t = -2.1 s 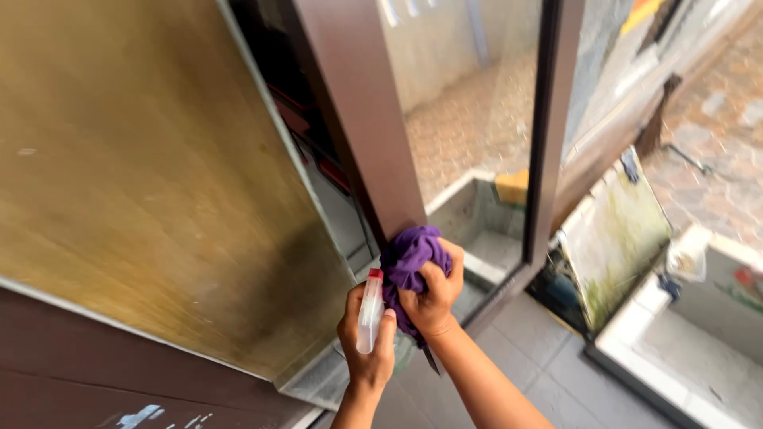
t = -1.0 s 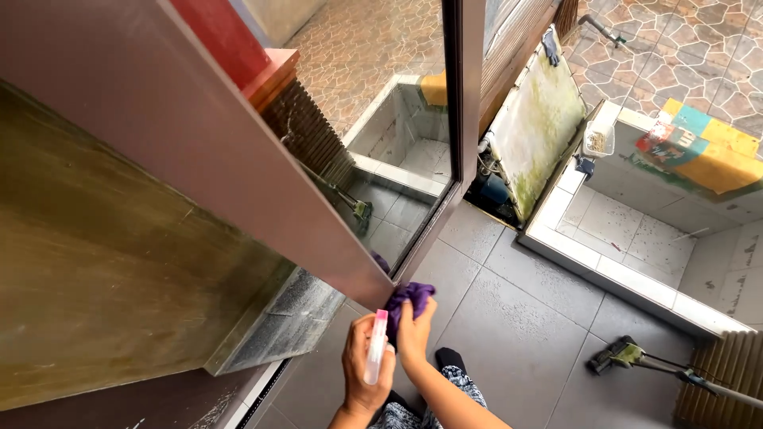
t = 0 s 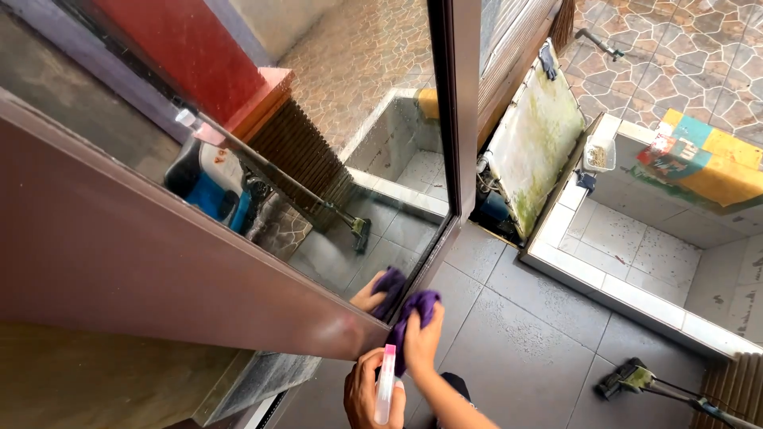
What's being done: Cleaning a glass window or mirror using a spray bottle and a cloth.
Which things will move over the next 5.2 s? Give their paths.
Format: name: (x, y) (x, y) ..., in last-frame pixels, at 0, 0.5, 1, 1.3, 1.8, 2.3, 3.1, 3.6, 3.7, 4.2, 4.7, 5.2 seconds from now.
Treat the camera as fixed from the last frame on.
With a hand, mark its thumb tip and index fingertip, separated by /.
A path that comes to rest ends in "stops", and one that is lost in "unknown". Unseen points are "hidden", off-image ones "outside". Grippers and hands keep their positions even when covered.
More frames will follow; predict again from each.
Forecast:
purple cleaning cloth: (414, 316) (432, 275) (450, 256) (466, 203) (454, 246) (462, 273) (471, 172) outside outside (445, 61) (459, 216) (450, 63)
clear spray bottle with pink nozzle: (386, 389) (387, 382) (397, 378) (402, 373) (433, 328) (486, 202) (490, 121) (485, 115) (473, 127) (356, 282) (324, 328) (287, 340)
left hand: (398, 388)/(385, 353) (401, 382)/(385, 347) (410, 376)/(393, 344) (414, 373)/(398, 341) (447, 325)/(432, 293) (511, 174)/(471, 166) (557, 37)/(462, 38) outside outside (301, 206)/(335, 159) (297, 307)/(293, 262) (268, 336)/(256, 299)
right hand: (416, 310)/(424, 301) (437, 265)/(454, 256) (455, 239)/(469, 233) (474, 174)/(484, 164) (461, 226)/(474, 217) (454, 227)/(459, 224) (460, 102)/(470, 83) outside outside (432, 43)/outside (454, 202)/(475, 192) (433, 26)/outside

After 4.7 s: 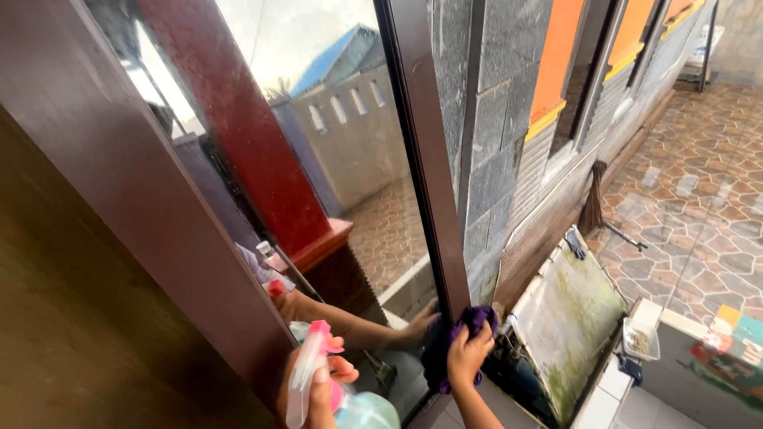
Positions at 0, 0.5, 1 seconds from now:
purple cleaning cloth: (470, 336) (451, 215) (476, 345)
clear spray bottle with pink nozzle: (336, 391) (303, 410) (297, 413)
left hand: (320, 366)/(324, 335) (291, 397)/(287, 370) (282, 414)/(287, 377)
right hand: (465, 322)/(486, 316) (440, 193)/(460, 180) (480, 333)/(493, 328)

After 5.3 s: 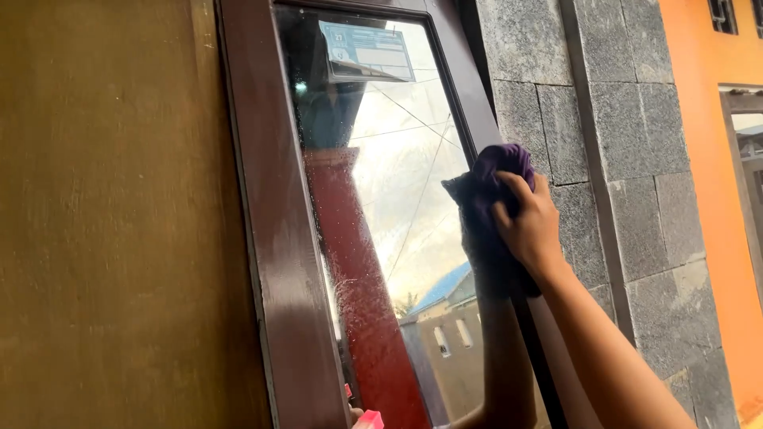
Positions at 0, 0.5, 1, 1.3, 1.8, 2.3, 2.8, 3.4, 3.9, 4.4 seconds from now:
purple cleaning cloth: (503, 197) (480, 152) (491, 207) (468, 207) (439, 252) (384, 198) (361, 170) (446, 386) (375, 241) (432, 236)
clear spray bottle with pink nozzle: hidden hidden outside outside outside outside outside (365, 283) (338, 296) (290, 373)
right hand: (495, 197)/(497, 169) (466, 128)/(469, 105) (471, 165)/(463, 150) (480, 144)/(462, 130) (424, 190)/(440, 162) (382, 142)/(382, 114) (349, 141)/(349, 104) (400, 334)/(401, 300) (357, 201)/(339, 159) (416, 191)/(425, 153)

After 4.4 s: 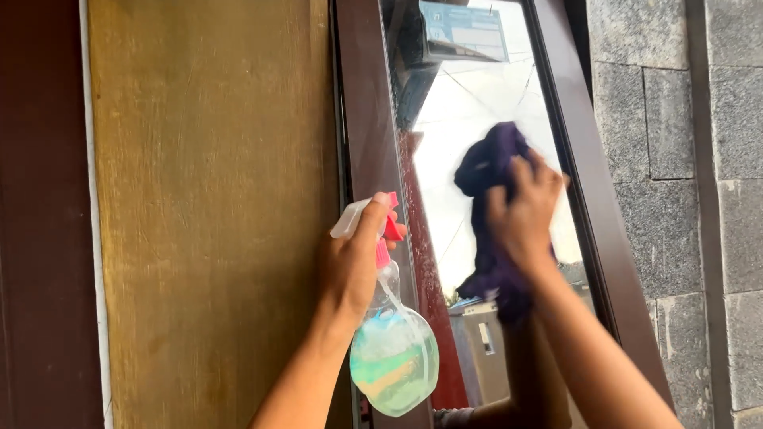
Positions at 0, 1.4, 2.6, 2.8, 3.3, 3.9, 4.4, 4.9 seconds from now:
purple cleaning cloth: (507, 226) (465, 332) outside outside outside outside outside (469, 375)
clear spray bottle with pink nozzle: (386, 310) (386, 326) outside outside outside outside outside outside
left hand: (378, 200)/(396, 212) (366, 213)/(389, 220) outside outside outside outside outside outside
right hand: (497, 185)/(510, 152) (438, 268)/(432, 241) outside outside outside outside outside (467, 397)/(477, 379)

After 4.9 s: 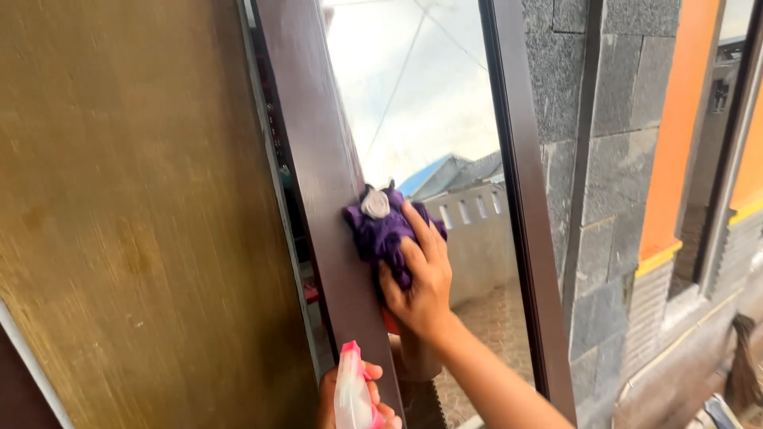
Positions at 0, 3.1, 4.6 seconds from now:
purple cleaning cloth: (391, 235) outside (389, 177)
clear spray bottle with pink nozzle: (355, 393) (351, 272) (331, 370)
left hand: (351, 357)/(372, 374) (378, 274)/(377, 260) (340, 349)/(350, 355)
right hand: (388, 257)/(400, 239) outside (399, 203)/(408, 169)

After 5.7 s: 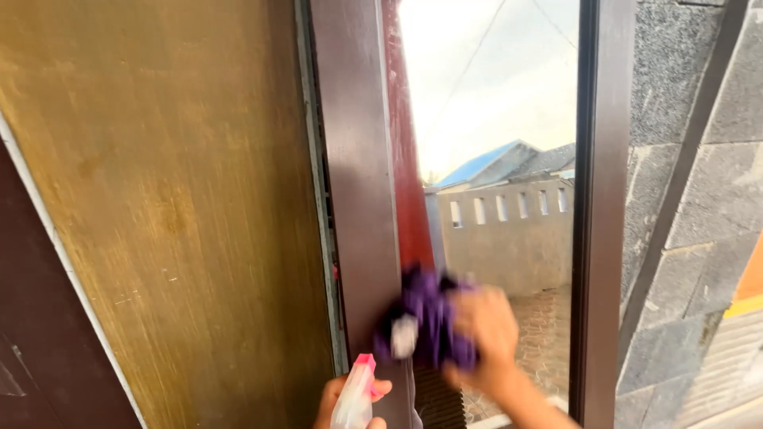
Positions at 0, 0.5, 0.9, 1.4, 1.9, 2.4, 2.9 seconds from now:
purple cleaning cloth: (427, 324) (428, 337) (424, 206) (429, 370) (429, 159) (442, 392) (514, 126)
clear spray bottle with pink nozzle: (355, 397) outside outside outside outside (381, 428) (389, 420)
left hand: (371, 396)/(371, 382) outside/(372, 394) outside/(376, 399) outside/(376, 402) outside/(376, 400) outside/(391, 405) outside/(393, 408)
right hand: (440, 345)/(453, 321) (437, 353)/(452, 322) (434, 225)/(449, 198) (437, 380)/(452, 358) (434, 182)/(454, 155) (436, 408)/(457, 381) (509, 139)/(529, 117)

